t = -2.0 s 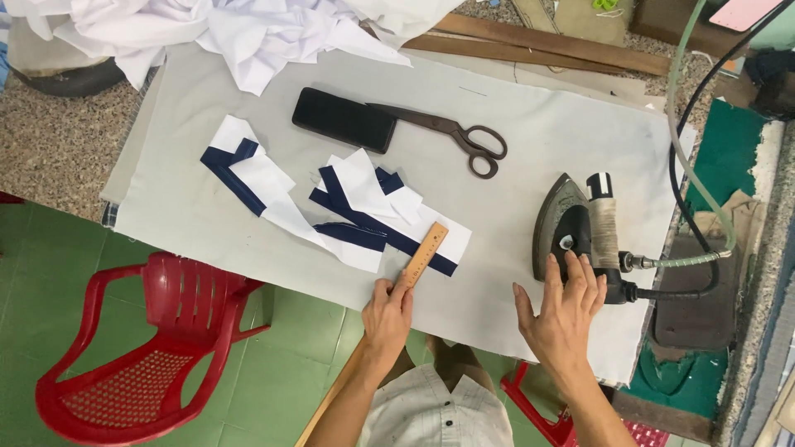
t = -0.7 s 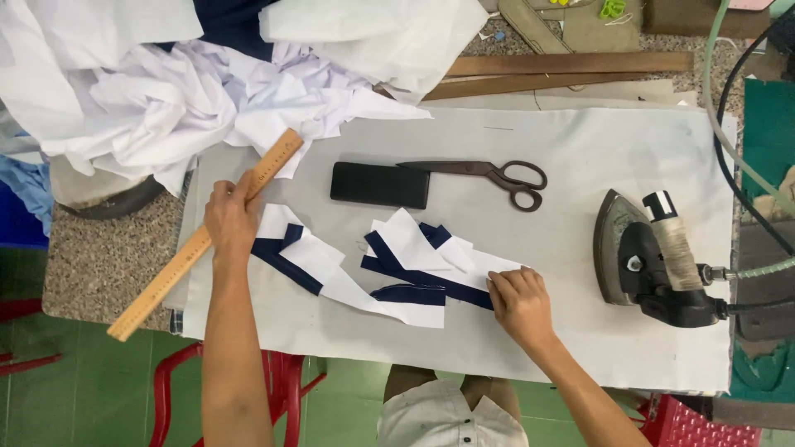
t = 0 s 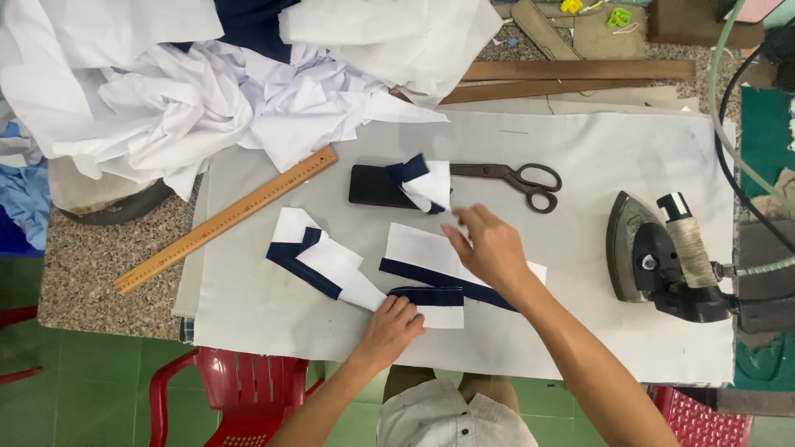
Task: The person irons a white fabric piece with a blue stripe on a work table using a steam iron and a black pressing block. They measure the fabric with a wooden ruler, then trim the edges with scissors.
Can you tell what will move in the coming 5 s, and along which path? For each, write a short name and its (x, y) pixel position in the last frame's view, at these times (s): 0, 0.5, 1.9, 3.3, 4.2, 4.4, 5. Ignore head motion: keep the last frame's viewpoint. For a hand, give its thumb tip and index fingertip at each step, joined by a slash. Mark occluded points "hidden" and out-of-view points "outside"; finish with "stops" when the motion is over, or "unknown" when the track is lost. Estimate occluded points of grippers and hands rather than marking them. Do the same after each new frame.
white fabric strip with blue stripe: (412, 304) (402, 313) (523, 275) (548, 327) (472, 292) (471, 301) (469, 300)
white fabric strip with blue stripe: (453, 263) (418, 202) (403, 179) stops
left hand: (427, 327)/(420, 319) (418, 324)/(411, 330) (459, 286)/(437, 245) (563, 364)/(533, 312) (420, 304)/(433, 296) (401, 329)/(420, 310) (483, 359)/(484, 345)
right hand: (449, 229)/(454, 216) (429, 206)/(441, 172) (614, 271)/(598, 266) (575, 332)/(579, 341) (551, 318)/(540, 322) (556, 353)/(571, 324) (534, 331)/(552, 295)

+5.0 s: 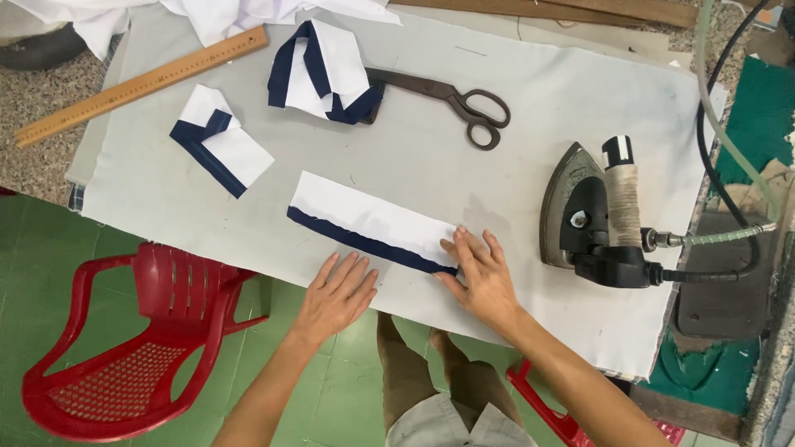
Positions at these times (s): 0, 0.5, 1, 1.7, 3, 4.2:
left hand: (374, 289)/(376, 273) (415, 274)/(408, 256) (439, 281)/(433, 258) stops
right hand: (437, 271)/(457, 228) (433, 276)/(465, 214) (434, 278)/(466, 216) (434, 277)/(464, 216) (449, 282)/(443, 265) (458, 279)/(446, 259)

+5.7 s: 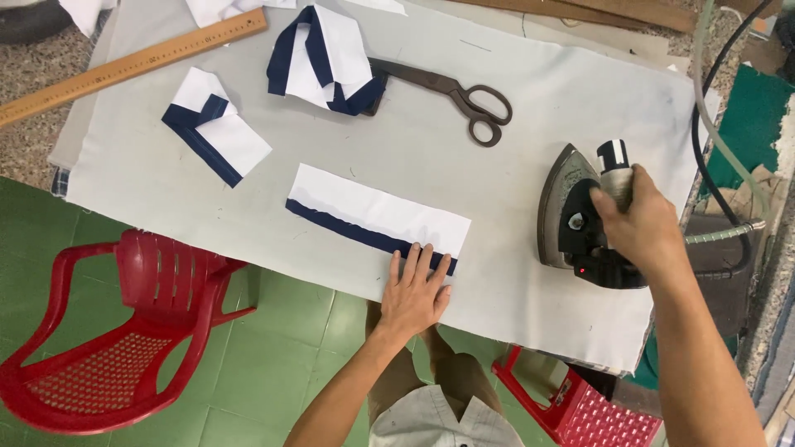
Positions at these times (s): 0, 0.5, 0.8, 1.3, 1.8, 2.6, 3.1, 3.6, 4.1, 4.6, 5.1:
steam iron: (594, 221) (553, 303) (539, 300) (523, 292) (506, 281) (492, 270) (466, 257) (466, 256) (438, 246) (428, 238) (423, 239)
white fabric strip with blue stripe: (379, 220) (378, 221) (377, 221) (377, 218) (377, 214) (376, 213) (369, 212) (364, 209) (349, 203) (342, 204) (336, 198)
left hand: (449, 285)/(447, 256) (447, 285)/(447, 256) (447, 285)/(448, 256) (436, 280)/(435, 251) (401, 262)/(397, 236) (346, 236)/(360, 193) (340, 223)/(347, 186) (331, 227)/(340, 190) (330, 229)/(340, 190) (310, 218)/(323, 192) (305, 223)/(316, 181)
right hand: (597, 191)/(634, 168) (524, 305)/(543, 276) (522, 308)/(535, 280) (505, 298)/(514, 271) (488, 293)/(490, 262) (459, 285)/(481, 263) (426, 270)/(453, 252) (429, 275)/(440, 239) (400, 257)/(417, 235) (393, 255)/(396, 224) (380, 255)/(411, 237)

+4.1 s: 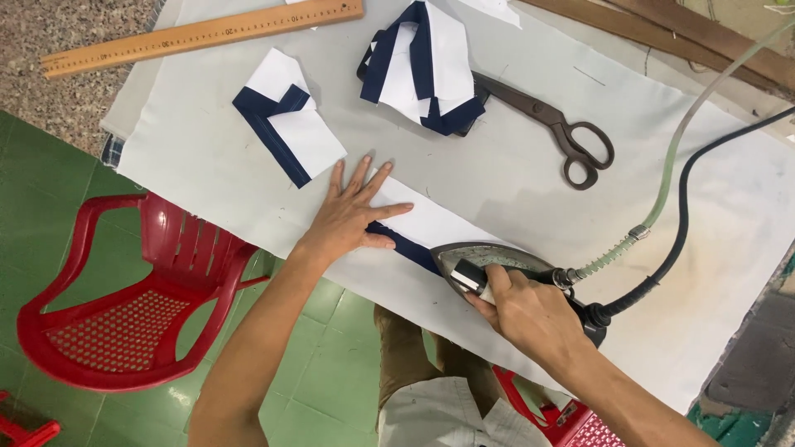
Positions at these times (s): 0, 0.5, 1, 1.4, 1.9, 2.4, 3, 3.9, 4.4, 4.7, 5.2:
steam iron: (512, 287) (505, 281) (494, 276) (481, 264) (480, 269) (482, 267) (483, 277) (477, 264) (456, 254) (459, 253) (442, 242)
white fabric strip with blue stripe: (429, 230) (420, 229) (415, 221) (402, 217) (402, 217) (402, 217) (402, 217) (397, 211) (392, 205) (393, 207) (384, 193)
white fabric strip with blue stripe: (425, 60) (425, 60) (425, 60) (425, 60) (425, 60) (371, 44) (247, 103) stops
folded white and blue fabric piece: (451, 118) (451, 118) (451, 118) (451, 118) (451, 118) (392, 51) (300, 106) stops
left hand: (399, 248)/(412, 206) (378, 232)/(393, 205) (371, 236)/(388, 192) (358, 220)/(363, 174) (388, 132)/(394, 118) (362, 62)/(371, 41) (354, 222)/(358, 202) (370, 233)/(388, 196) (362, 227)/(383, 203) stops
right hand: (477, 297)/(495, 275) (475, 298)/(478, 262) (454, 290)/(490, 277) (441, 278)/(478, 267) (470, 303)/(478, 271) (479, 309)/(489, 263) (457, 286)/(459, 245) (449, 276)/(472, 252) (425, 266)/(438, 233) (426, 273)/(439, 231) (407, 255)/(436, 235)

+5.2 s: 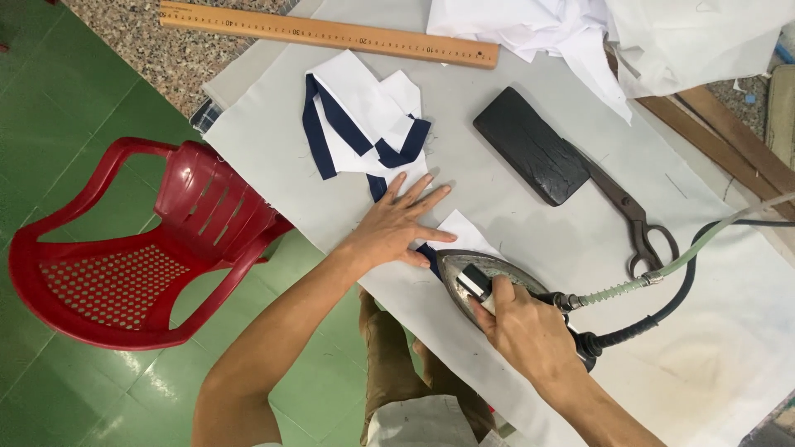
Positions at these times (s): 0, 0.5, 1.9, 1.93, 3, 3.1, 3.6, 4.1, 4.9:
steam iron: (509, 302) (495, 291) (501, 308) (500, 309) (497, 304) (492, 299) (466, 277) (486, 299) (474, 288)
black pressing block: (530, 145) (530, 145) (572, 397) (572, 398) (568, 388) (567, 392) (536, 353) (556, 377) (545, 367)
white fabric strip with blue stripe: (462, 237) (487, 270) stops
left hand: (426, 264)/(453, 238) (458, 225)/(482, 184) (557, 398)/(602, 407) (559, 408)/(600, 408) (563, 420)/(607, 393) (576, 397)/(605, 398) (528, 377)/(576, 363) (559, 399)/(594, 387) (542, 377)/(587, 372)
right hand: (470, 303)/(505, 293) (458, 288)/(495, 281) (468, 293)/(481, 273) (468, 293)/(481, 273) (463, 284)/(492, 275) (458, 281)/(490, 272) (431, 261)/(465, 248) (455, 279)/(483, 268) (442, 272)/(472, 258)

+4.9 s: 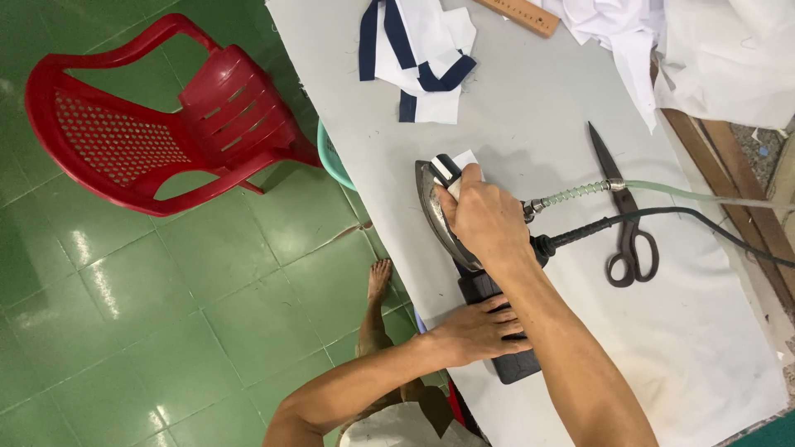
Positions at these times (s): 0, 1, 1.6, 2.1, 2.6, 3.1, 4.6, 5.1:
steam iron: (463, 216) (437, 163) (427, 148) (433, 137) (560, 262) (503, 283) (519, 344) (520, 344)
black pressing block: (501, 327) (492, 293) (493, 294) (492, 286) (421, 152) (420, 145) stops
left hand: (493, 342)/(539, 342) (480, 318)/(528, 306) (483, 311)/(526, 308) (490, 293)/(527, 297) (399, 169)/(453, 158) (397, 172)/(448, 152) stops
right hand: (440, 189)/(471, 188) (402, 143)/(440, 138) (395, 126)/(427, 119) (391, 130)/(430, 109) (529, 248)/(567, 237) (471, 265)/(491, 250) (496, 321)/(520, 325) (497, 323)/(522, 327)

